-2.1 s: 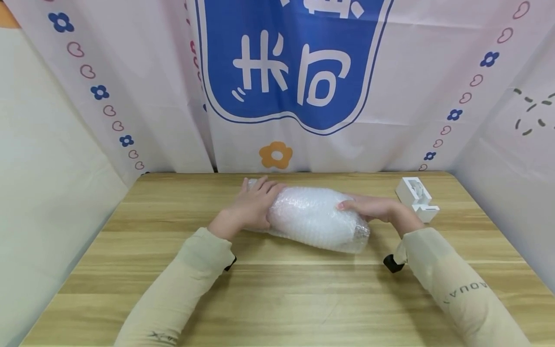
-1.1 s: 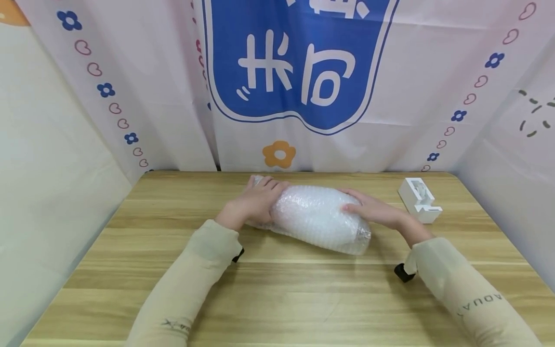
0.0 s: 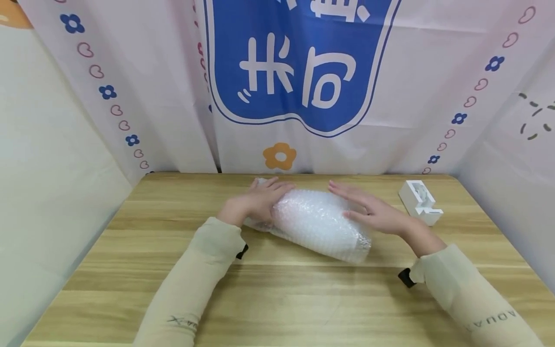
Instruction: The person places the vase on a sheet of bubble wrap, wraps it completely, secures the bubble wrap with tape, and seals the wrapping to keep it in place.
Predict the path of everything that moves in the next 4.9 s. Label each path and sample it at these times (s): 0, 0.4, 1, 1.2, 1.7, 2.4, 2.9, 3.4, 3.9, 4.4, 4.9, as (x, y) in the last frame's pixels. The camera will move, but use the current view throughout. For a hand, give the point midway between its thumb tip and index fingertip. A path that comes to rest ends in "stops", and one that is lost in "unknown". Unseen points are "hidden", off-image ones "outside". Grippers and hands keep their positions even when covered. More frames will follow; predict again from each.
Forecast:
left hand: (277, 204) (276, 203) (278, 198) (278, 199) (280, 206) (287, 227) (287, 229) (293, 232) (295, 234) (297, 231) (300, 234)
right hand: (327, 200) (319, 214) (318, 218) (319, 217) (323, 210) (334, 196) (332, 193) (336, 195) (337, 191) (341, 190) (337, 189)

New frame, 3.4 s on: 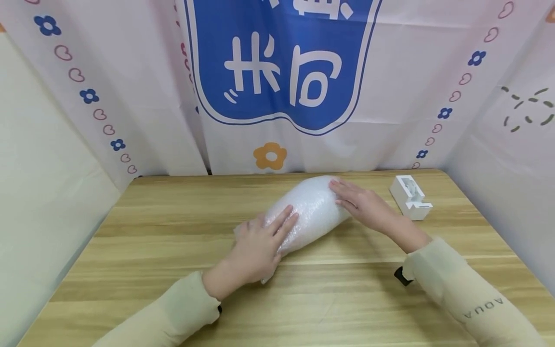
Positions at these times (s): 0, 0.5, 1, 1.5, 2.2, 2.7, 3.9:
left hand: (284, 232) (286, 234) (288, 232) (292, 234) (299, 217) stops
right hand: (326, 193) (328, 190) (332, 188) (327, 188) (327, 189) (353, 178) (417, 196)

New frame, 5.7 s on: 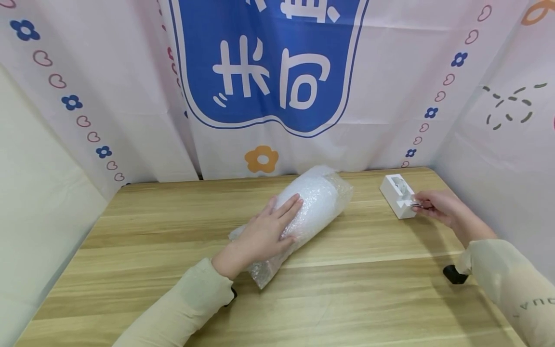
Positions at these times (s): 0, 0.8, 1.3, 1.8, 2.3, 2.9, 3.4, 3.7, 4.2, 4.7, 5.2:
strip of clear tape: hidden (414, 208) (414, 212) (413, 214) (396, 215) (318, 193) (312, 190) (313, 182) (306, 193) (308, 196) (308, 197)

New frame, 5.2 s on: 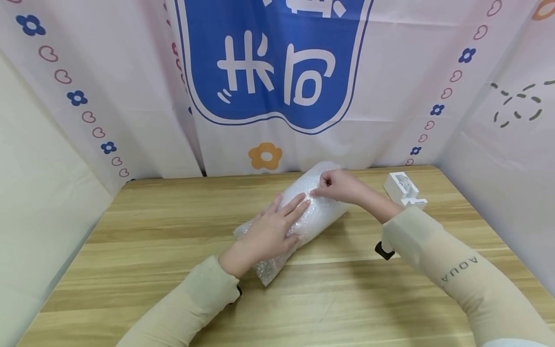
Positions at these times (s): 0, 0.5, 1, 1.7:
right hand: (311, 193) (299, 194) (302, 192) (310, 199)

